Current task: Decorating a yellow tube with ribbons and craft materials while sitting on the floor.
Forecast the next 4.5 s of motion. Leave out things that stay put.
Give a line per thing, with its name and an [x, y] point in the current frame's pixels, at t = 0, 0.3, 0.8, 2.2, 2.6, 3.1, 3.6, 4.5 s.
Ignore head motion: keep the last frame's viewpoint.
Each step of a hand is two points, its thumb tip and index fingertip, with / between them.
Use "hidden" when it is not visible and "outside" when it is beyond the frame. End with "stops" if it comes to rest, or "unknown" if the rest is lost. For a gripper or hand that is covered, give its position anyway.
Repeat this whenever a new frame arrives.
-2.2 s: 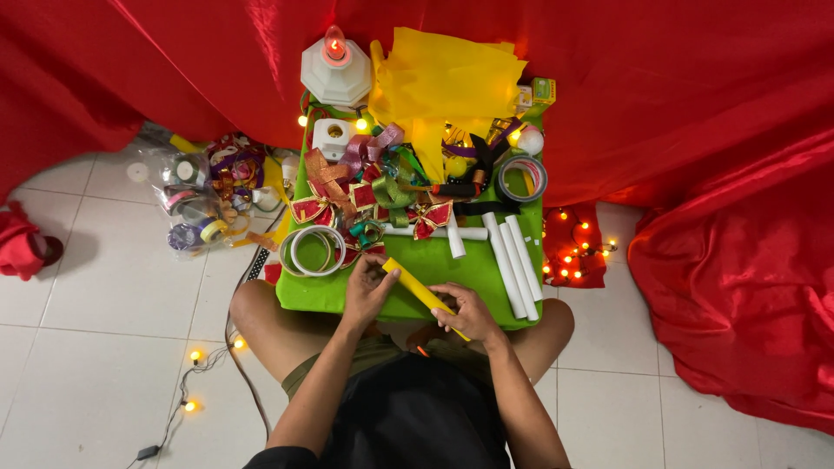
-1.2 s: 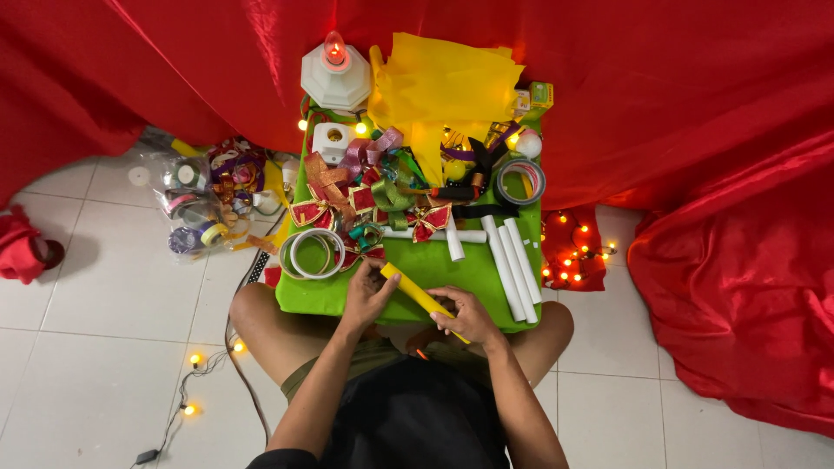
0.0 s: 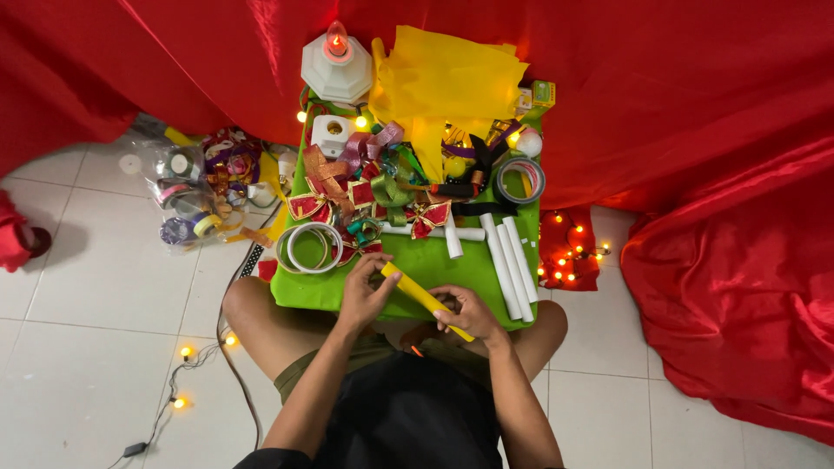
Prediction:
yellow tube: [427, 302] [431, 307] [428, 304] [401, 274] [398, 276] [401, 281] [394, 280] [393, 276]
green glitter ribbon: [388, 191] [388, 191] [388, 191] [388, 191] [388, 191] [392, 198] [393, 208] [504, 287]
left hand: [399, 273]/[392, 275] [396, 289]/[388, 292] [391, 285]/[381, 272] [395, 273]/[394, 261] [394, 272]/[393, 262] [401, 280]/[398, 267] [392, 276]/[391, 265] [390, 268]/[391, 258]
right hand: [436, 314]/[430, 293] [439, 317]/[432, 302] [439, 316]/[431, 301] [449, 287]/[437, 273] [418, 251]/[415, 234] [384, 214]/[400, 205] [417, 232]/[411, 213] [523, 283]/[533, 262]

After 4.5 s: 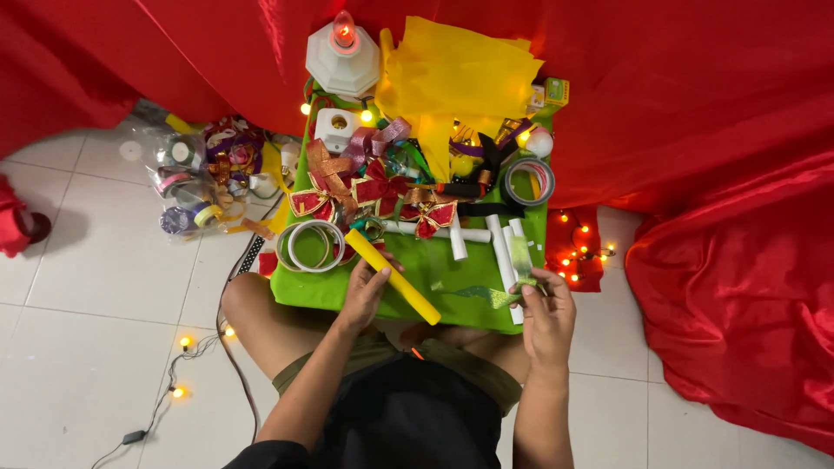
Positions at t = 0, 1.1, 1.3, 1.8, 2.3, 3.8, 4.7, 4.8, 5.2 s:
yellow tube: [392, 276] [397, 281] [398, 280] [399, 283] [400, 286] [408, 315] [400, 314] stops
green glitter ribbon: [506, 292] [418, 138] [401, 167] [408, 176] stops
copper glitter ribbon: [331, 175] [331, 175] [331, 175] [329, 173] [333, 158] [458, 295] [442, 281] stops
left hand: [389, 269]/[391, 258] [399, 279]/[399, 265] [398, 278]/[399, 265] [401, 282]/[401, 268] [402, 285]/[402, 271] [414, 297]/[426, 285] [398, 295]/[409, 288] stops
right hand: [526, 289]/[537, 268] [411, 150]/[401, 145] [401, 177]/[395, 173] [347, 207]/[352, 194] [349, 154]/[348, 151] [474, 290]/[489, 286] [461, 299]/[466, 303] stops

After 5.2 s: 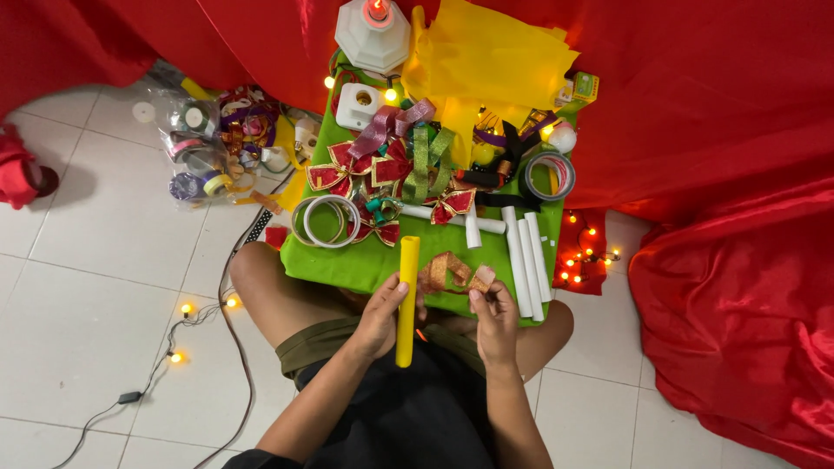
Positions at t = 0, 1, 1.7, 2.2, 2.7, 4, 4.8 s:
yellow tube: [407, 301] [468, 347] [408, 319] [410, 321] [410, 314] [410, 322] [409, 321]
copper glitter ribbon: [453, 271] [513, 267] [490, 276] [481, 283] [451, 290] [438, 290] [440, 289]
left hand: [405, 283]/[421, 272] [445, 344]/[469, 324] [419, 311]/[430, 294] [423, 314]/[436, 290] [421, 296]/[433, 280] [420, 290]/[439, 287] [423, 282]/[433, 296]
right hand: [471, 291]/[475, 296] [544, 282]/[550, 271] [492, 300]/[494, 288] [472, 318]/[476, 314] [444, 306]/[460, 288] [440, 296]/[445, 283] [439, 294]/[443, 285]

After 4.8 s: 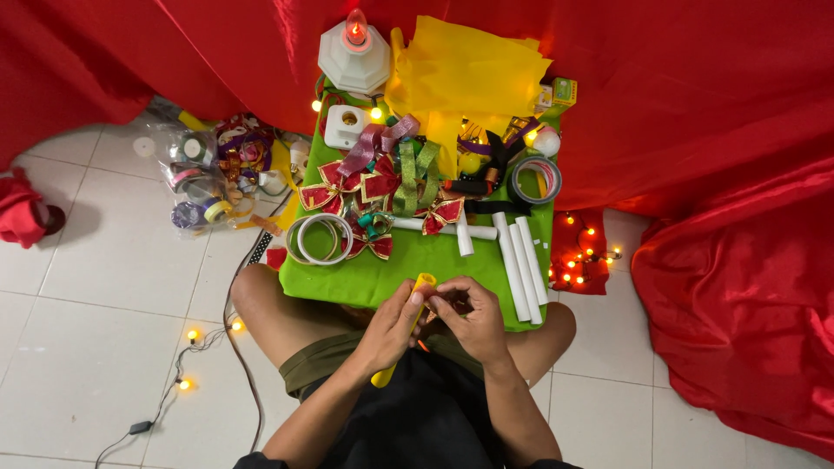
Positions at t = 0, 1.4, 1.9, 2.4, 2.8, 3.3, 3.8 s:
copper glitter ribbon: [431, 297] [437, 296] [444, 309] [440, 305] [428, 291] [425, 287] [431, 293]
left hand: [415, 291]/[426, 305] [402, 283]/[419, 301] [429, 307]/[440, 318] [426, 306]/[440, 323] [425, 307]/[441, 321] [436, 335]/[438, 307] [413, 318]/[417, 295]
right hand: [432, 302]/[436, 294] [434, 316]/[441, 276] [423, 311]/[420, 284] [425, 304]/[420, 294] [426, 301]/[419, 293] [439, 302]/[435, 286] [442, 314]/[449, 315]

